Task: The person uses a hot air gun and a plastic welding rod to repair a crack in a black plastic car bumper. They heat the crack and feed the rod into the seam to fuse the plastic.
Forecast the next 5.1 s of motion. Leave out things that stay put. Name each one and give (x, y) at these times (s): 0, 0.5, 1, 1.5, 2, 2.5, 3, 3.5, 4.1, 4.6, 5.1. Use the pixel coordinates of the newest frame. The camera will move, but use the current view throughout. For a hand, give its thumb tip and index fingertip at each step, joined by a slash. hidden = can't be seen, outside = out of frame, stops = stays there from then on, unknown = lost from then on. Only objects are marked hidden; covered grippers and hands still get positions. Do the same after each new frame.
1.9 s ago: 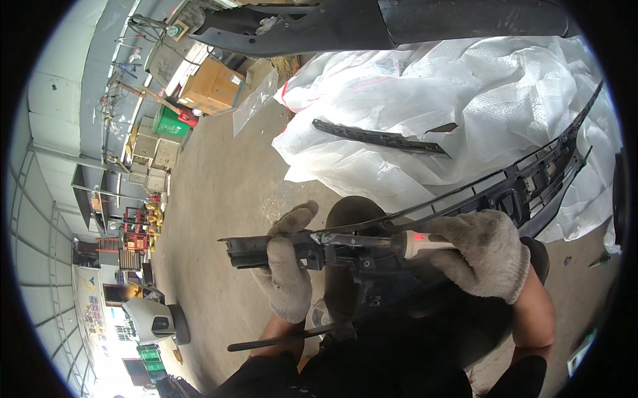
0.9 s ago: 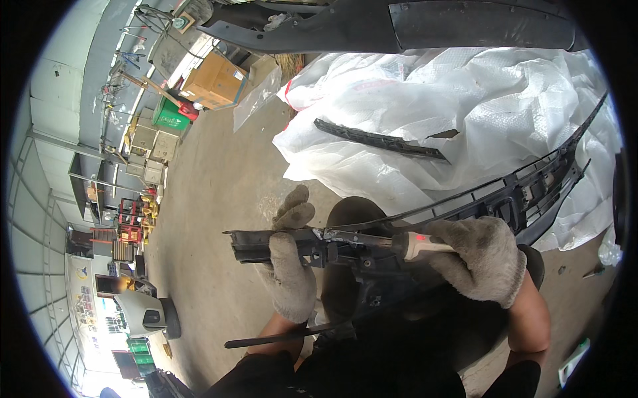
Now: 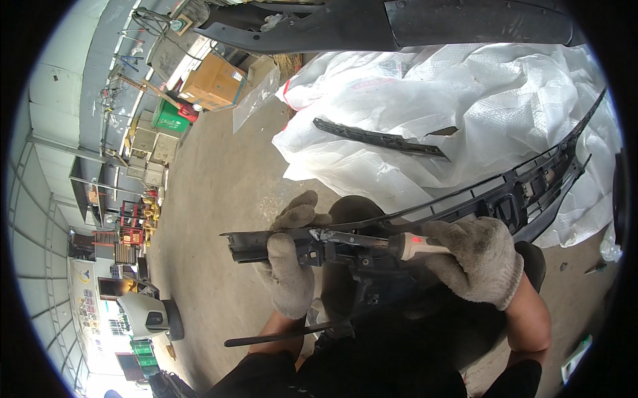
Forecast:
plastic welding iron with grey handle: (407, 246) (422, 233) (415, 241) (413, 241) (406, 242) (406, 244) (408, 243) (411, 240) (408, 244) stops
left hand: (279, 243)/(310, 210) (282, 244)/(300, 197) (260, 249)/(276, 202) (253, 247)/(258, 202) (256, 249)/(264, 215) (253, 246)/(268, 216) (256, 243)/(271, 221) (253, 243)/(270, 217) (252, 241)/(271, 212) (244, 243)/(271, 214) (246, 241)/(273, 214)
right hand: (430, 261)/(435, 228) (446, 250)/(451, 220) (439, 257)/(443, 226) (436, 255)/(440, 226) (430, 256)/(436, 224) (431, 259)/(435, 225) (433, 259)/(437, 225) (431, 256)/(439, 224) (432, 261)/(437, 226) stops

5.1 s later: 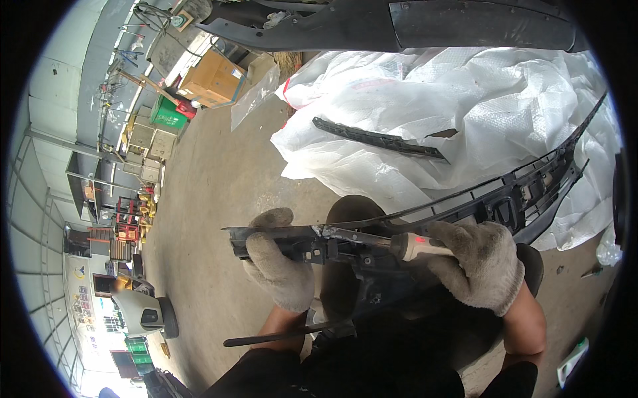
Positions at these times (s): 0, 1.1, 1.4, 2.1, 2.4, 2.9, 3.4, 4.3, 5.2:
left hand: (249, 240)/(275, 213) (260, 237)/(265, 207) (263, 235)/(263, 210) (255, 238)/(269, 212) (262, 237)/(265, 214) (265, 238)/(266, 213) (260, 239)/(266, 211) (262, 236)/(264, 212) (257, 237)/(270, 209)

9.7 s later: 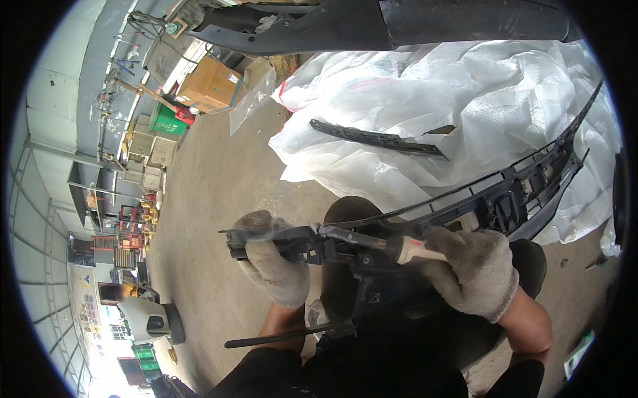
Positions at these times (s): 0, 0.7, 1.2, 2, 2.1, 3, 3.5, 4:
plastic welding iron with grey handle: (404, 250) (402, 252) (412, 252) (406, 221) (392, 221) (404, 213) stops
black plastic car grille: (437, 218) (438, 220) (434, 220) (426, 234) (414, 235) (424, 230) (429, 230) (423, 231)
right hand: (429, 265)/(437, 235) (429, 269)/(437, 236) (439, 267)/(444, 232) (453, 230)/(448, 187) (448, 231)/(441, 186) (448, 223)/(440, 176) (454, 226)/(448, 180) (452, 227)/(448, 179)

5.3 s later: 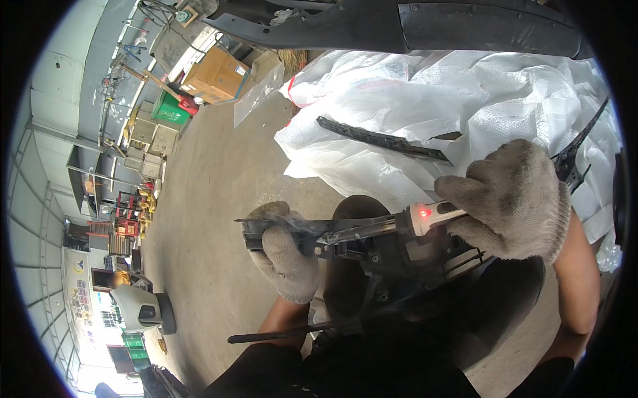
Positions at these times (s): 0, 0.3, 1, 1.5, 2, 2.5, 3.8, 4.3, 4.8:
plastic welding iron with grey handle: (417, 220) (427, 214) (429, 214) (435, 216) (424, 222) (420, 223) (425, 269) (415, 272) (415, 270)
left hand: (270, 232)/(275, 205) (276, 228)/(275, 206) (267, 236)/(272, 205) (264, 247)/(280, 197) (269, 241)/(292, 204) (272, 237)/(290, 205) (280, 233)/(292, 204) stops
right hand: (460, 233)/(462, 189) (468, 231)/(465, 184) (464, 234)/(468, 183) (466, 227)/(472, 189) (458, 231)/(464, 195) (458, 230)/(462, 195) (454, 298)/(458, 257) (444, 297)/(447, 261) (444, 294)/(446, 260)

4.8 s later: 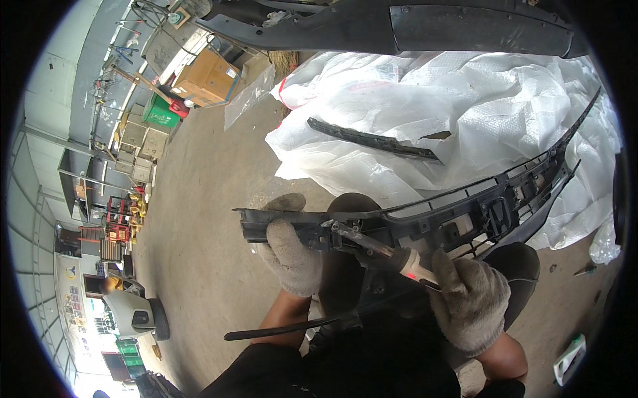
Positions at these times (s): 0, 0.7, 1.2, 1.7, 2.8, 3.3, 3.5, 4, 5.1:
plastic welding iron with grey handle: (411, 263) (418, 260) (414, 261) (418, 258) (416, 258) (415, 258) (416, 255) (412, 253) (442, 252)
left hand: (275, 226)/(287, 199) (273, 227)/(288, 199) (278, 226)/(290, 198) (279, 227)/(288, 200) (276, 227)/(287, 200) (275, 227)/(285, 199) (278, 225)/(289, 197) (276, 227)/(287, 199) (272, 235)/(277, 221)
right hand: (440, 286)/(442, 251) (447, 292)/(449, 250) (445, 285)/(445, 246) (450, 286)/(452, 246) (444, 284)/(447, 243) (443, 284)/(446, 247) (445, 283)/(446, 245) (442, 280)/(446, 243) (472, 284)/(475, 248)

